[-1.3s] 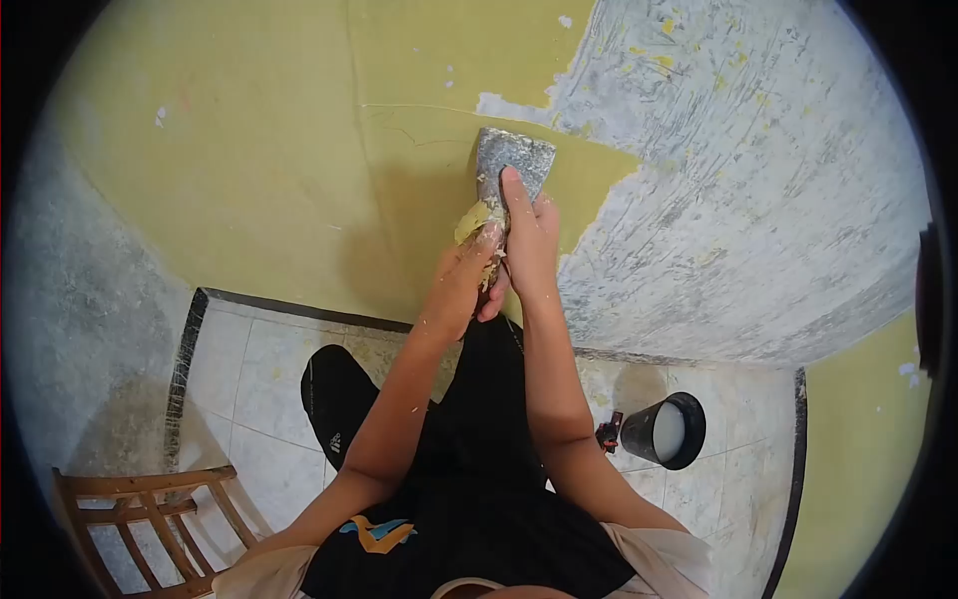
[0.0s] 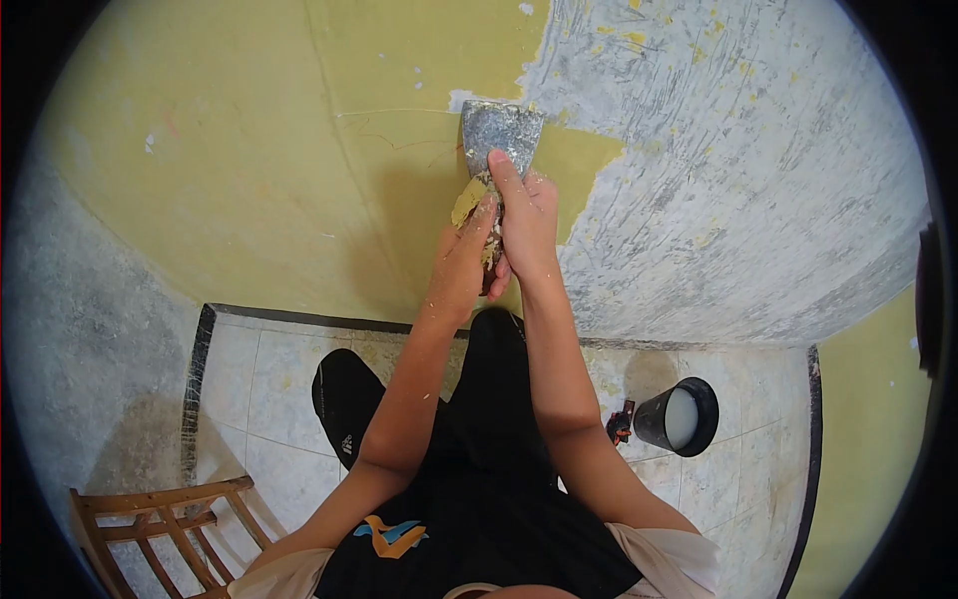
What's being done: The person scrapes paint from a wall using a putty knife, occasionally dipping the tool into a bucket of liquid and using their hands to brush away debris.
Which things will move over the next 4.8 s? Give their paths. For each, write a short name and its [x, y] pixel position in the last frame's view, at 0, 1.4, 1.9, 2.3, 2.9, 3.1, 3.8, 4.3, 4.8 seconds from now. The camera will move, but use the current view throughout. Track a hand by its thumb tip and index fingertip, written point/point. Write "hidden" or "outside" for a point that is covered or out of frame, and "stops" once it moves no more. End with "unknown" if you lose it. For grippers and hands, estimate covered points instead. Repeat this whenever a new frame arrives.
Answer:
metal putty knife with wooden handle: [494, 180] [375, 333] [431, 281] [479, 215] [491, 185] [488, 184] [483, 176] [486, 133] [483, 181]
left hand: [488, 198]/[508, 222] [360, 343]/[386, 353] [426, 302]/[440, 322] [470, 238]/[492, 266] [488, 205]/[508, 233] [482, 200]/[506, 231] [482, 196]/[496, 229] [486, 142]/[503, 187] [479, 192]/[495, 230]
right hand: [499, 152]/[495, 192] [406, 339]/[411, 326] [452, 284]/[445, 280] [499, 175]/[489, 217] [506, 126]/[515, 185] [507, 124]/[514, 183] [506, 122]/[513, 177] [523, 83]/[521, 141] [509, 128]/[510, 180]

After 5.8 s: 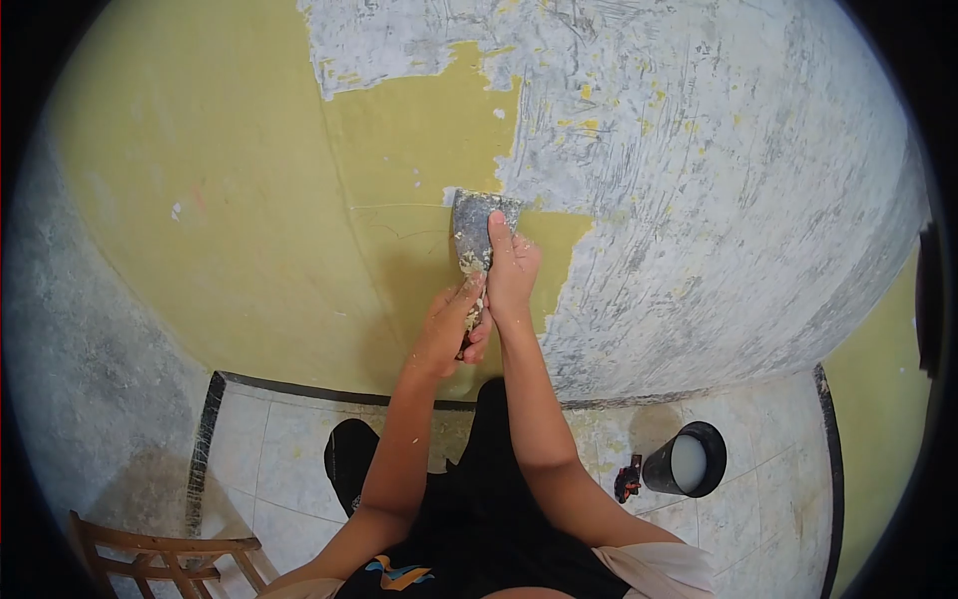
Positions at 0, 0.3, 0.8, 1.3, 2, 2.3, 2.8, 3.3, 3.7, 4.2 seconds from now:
metal putty knife with wooden handle: [476, 262] [473, 261] [478, 263] [483, 251] [395, 397] [374, 398] stops
left hand: [475, 273]/[486, 302] [471, 273]/[482, 304] [476, 275]/[485, 302] [476, 263]/[487, 299] [418, 411]/[414, 418] [395, 400]/[399, 409] [380, 401]/[398, 413] [371, 400]/[392, 408] stops
right hand: [499, 215]/[493, 260] [496, 219]/[493, 264] [505, 219]/[501, 267] [511, 204]/[507, 251] [397, 383]/[409, 396] [393, 391]/[402, 405] [398, 407]/[410, 423] [397, 419]/[422, 428] [406, 423]/[413, 424] [410, 425]/[411, 425]

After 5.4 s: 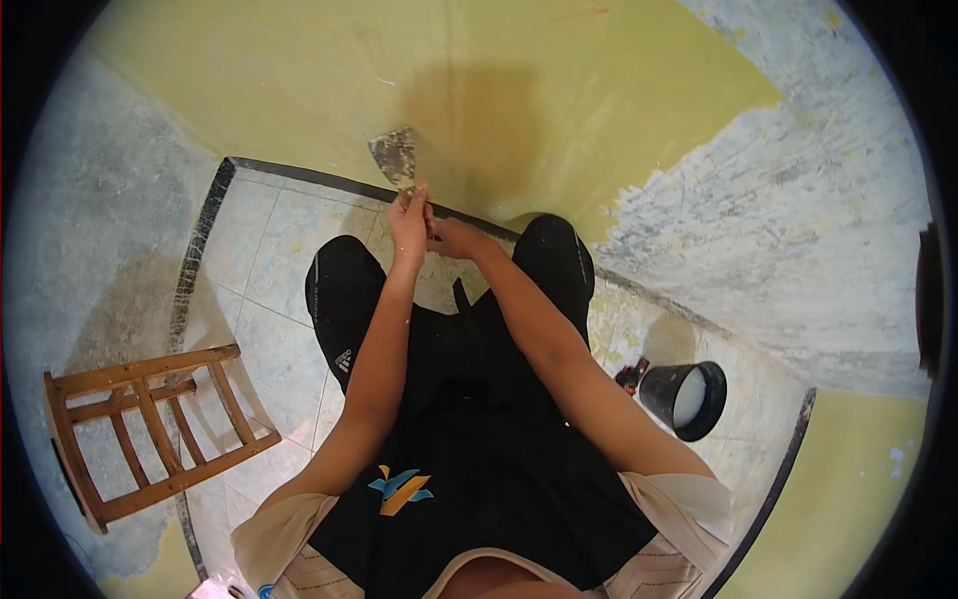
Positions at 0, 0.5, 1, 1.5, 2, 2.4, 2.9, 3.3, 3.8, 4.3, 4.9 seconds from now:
metal putty knife with wooden handle: [404, 181] [399, 187] [416, 193] [420, 184] [451, 174] [632, 93] [644, 61] [648, 66] [657, 66] [650, 62] [645, 58]
left hand: [423, 185]/[427, 200] [402, 186]/[421, 202] [406, 195]/[434, 205] [405, 192]/[411, 188] [424, 155]/[431, 179] [634, 25]/[632, 69] [648, 7]/[640, 43] [658, 8]/[640, 54] [658, 8]/[654, 42] outside/[649, 38] outside/[638, 43]
right hand: [424, 244]/[434, 246] [444, 180]/[434, 199] [418, 199]/[418, 213] [423, 198]/[430, 199] [452, 200]/[442, 209] [617, 120]/[588, 131] [633, 82]/[595, 102] [634, 87]/[598, 107] [651, 88]/[617, 109] [643, 78]/[605, 95] [635, 76]/[594, 93]

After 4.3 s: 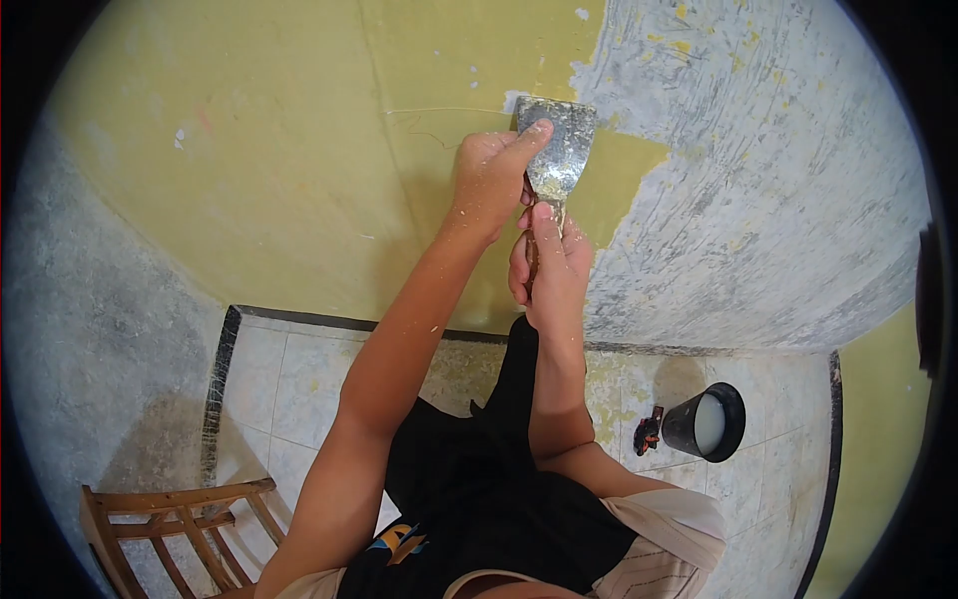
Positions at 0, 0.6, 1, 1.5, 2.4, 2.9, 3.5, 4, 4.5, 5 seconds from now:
metal putty knife with wooden handle: [548, 186] [545, 183] [559, 127] [560, 184] [560, 155] [569, 190] [566, 177] [569, 154] [574, 114] [586, 36]
left hand: [543, 127]/[545, 162] [541, 125]/[539, 167] [544, 65]/[549, 116] [550, 129]/[555, 173] [561, 97]/[548, 148] [562, 129]/[580, 148] [558, 103]/[578, 124] [561, 71]/[582, 97] [558, 28]/[587, 61] outside
right hand: [544, 204]/[523, 225] [539, 203]/[516, 226] [557, 144]/[537, 173] [552, 207]/[534, 227] [554, 175]/[526, 199] [553, 217]/[549, 228] [544, 203]/[557, 205] [546, 184]/[570, 178] [550, 144]/[579, 122] [559, 65]/[587, 71]

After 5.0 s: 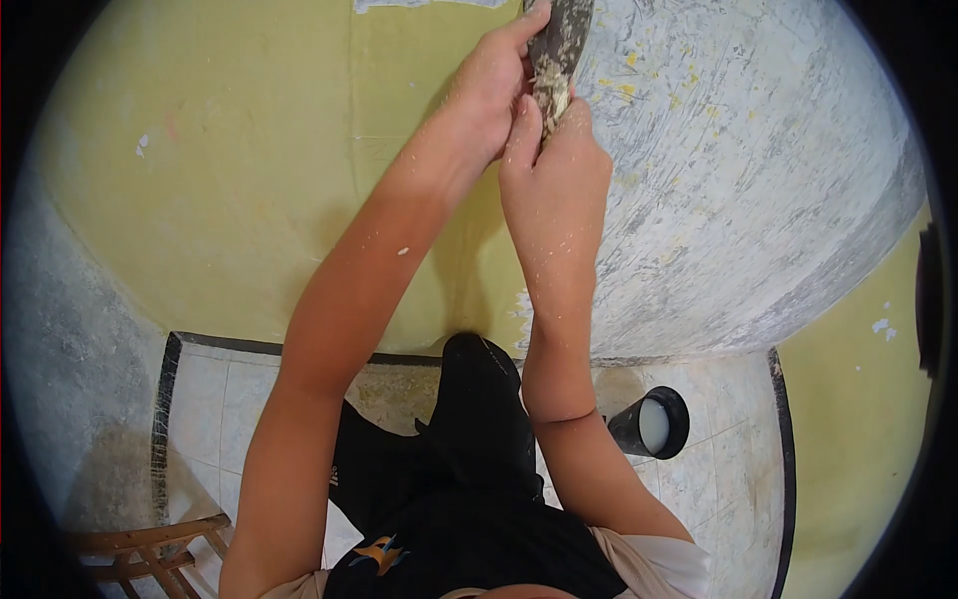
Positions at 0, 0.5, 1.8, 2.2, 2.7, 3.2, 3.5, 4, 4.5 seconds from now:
metal putty knife with wooden handle: [551, 82] [545, 101] [537, 121] [536, 126] [537, 120] [541, 117] [550, 98] [540, 126] [537, 128]
left hand: [545, 4]/[572, 37] [541, 21]/[583, 51] [543, 48]/[528, 90] [544, 58]/[526, 102] [543, 53]/[535, 81] [550, 47]/[542, 74] [555, 36]/[550, 73] [545, 53]/[528, 99] [540, 58]/[535, 92]
right hand: [528, 108]/[547, 112] [526, 130]/[548, 126] [531, 133]/[502, 142] [546, 143]/[500, 141] [548, 131]/[503, 132] [555, 126]/[508, 129] [561, 119]/[517, 123] [545, 140]/[509, 148] [541, 142]/[506, 147]

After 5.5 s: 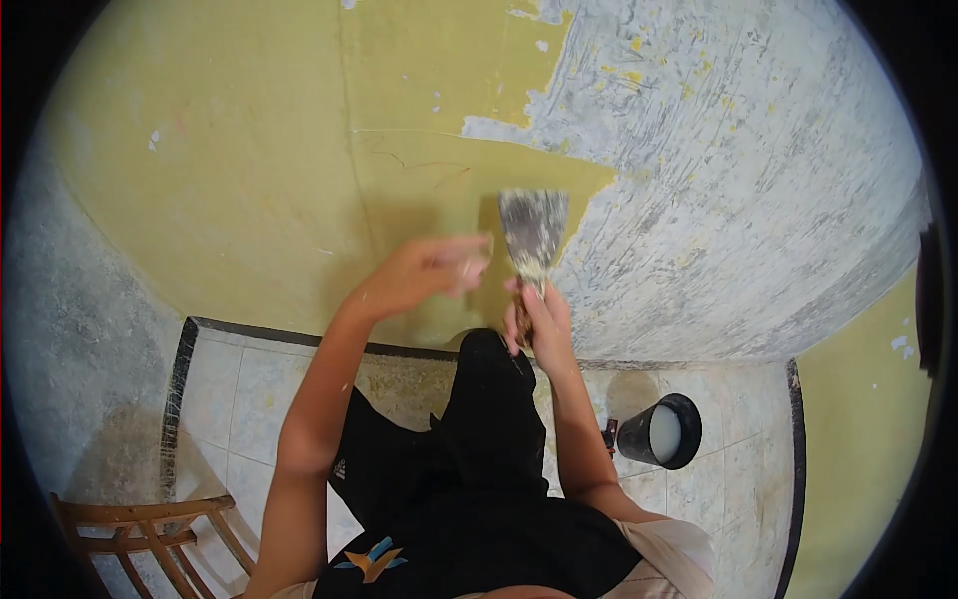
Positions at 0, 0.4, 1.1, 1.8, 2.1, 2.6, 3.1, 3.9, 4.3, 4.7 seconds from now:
metal putty knife with wooden handle: [531, 267] [520, 245] [590, 389] [739, 297] [693, 180] [633, 124] [628, 119] [622, 114] [608, 117] [615, 138]
left hand: [473, 263]/[483, 258] [414, 381]/[404, 370] [295, 436]/[299, 437] [311, 515]/[332, 510] [635, 147]/[634, 185] [574, 101]/[607, 107] [563, 94]/[602, 99] [561, 95]/[601, 95] [542, 94]/[583, 98] [562, 105]/[606, 119]
right hand: [528, 284]/[509, 284] [513, 260]/[519, 257] [589, 403]/[609, 414] [765, 328]/[759, 352] [726, 204]/[718, 236] [662, 121]/[657, 162] [651, 114]/[650, 160] [643, 105]/[650, 156] [630, 111]/[639, 164] [638, 134]/[634, 188]

